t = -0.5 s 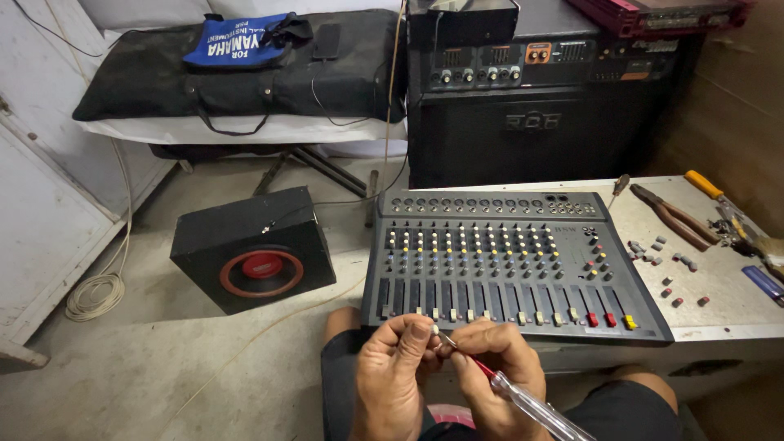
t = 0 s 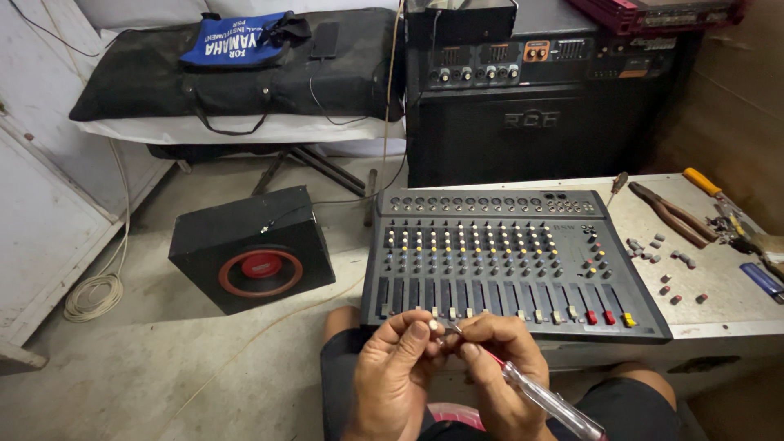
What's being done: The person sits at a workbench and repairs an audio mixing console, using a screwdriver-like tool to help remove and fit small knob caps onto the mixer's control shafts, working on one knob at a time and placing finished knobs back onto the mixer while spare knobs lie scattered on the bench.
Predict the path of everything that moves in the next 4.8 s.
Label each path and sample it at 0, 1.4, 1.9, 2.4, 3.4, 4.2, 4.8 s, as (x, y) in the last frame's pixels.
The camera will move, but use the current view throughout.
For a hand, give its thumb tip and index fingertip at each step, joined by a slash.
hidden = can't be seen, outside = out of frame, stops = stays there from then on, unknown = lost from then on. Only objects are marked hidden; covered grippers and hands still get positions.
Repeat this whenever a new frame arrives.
clear and red tester screwdriver: (527, 385) (526, 368) (525, 378) (528, 383) (515, 392) (512, 390) (517, 385)
right hand: (469, 349)/(471, 336) (466, 347)/(470, 343) (459, 351)/(466, 348) (468, 345)/(471, 334) (451, 353)/(459, 348) stops

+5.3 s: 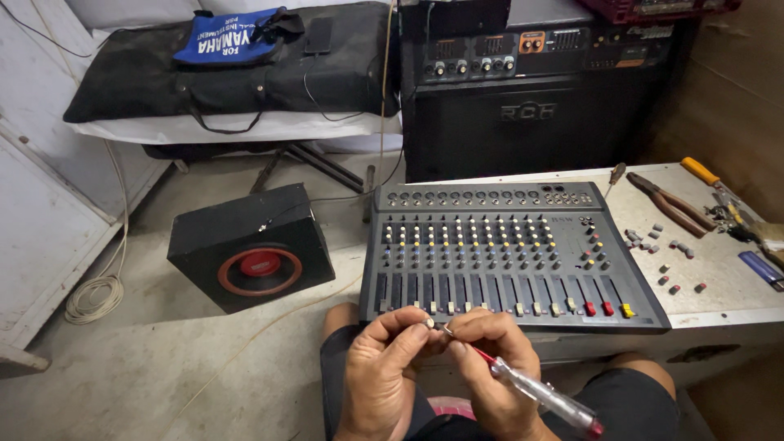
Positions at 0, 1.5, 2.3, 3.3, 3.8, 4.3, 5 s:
clear and red tester screwdriver: (521, 381) (514, 374) (494, 375) (485, 374) (506, 369) (492, 370) (504, 348)
left hand: (416, 330)/(419, 318) (405, 319)/(413, 315) (402, 316)/(414, 320) (404, 321)/(415, 324) (404, 317)/(415, 323) (403, 315)/(416, 323) (409, 319)/(420, 320)
right hand: (455, 346)/(462, 337) (473, 344)/(471, 335) (451, 346)/(456, 344) (443, 345)/(449, 344) (461, 339)/(463, 344) (451, 340)/(454, 341) (464, 326)/(462, 331)

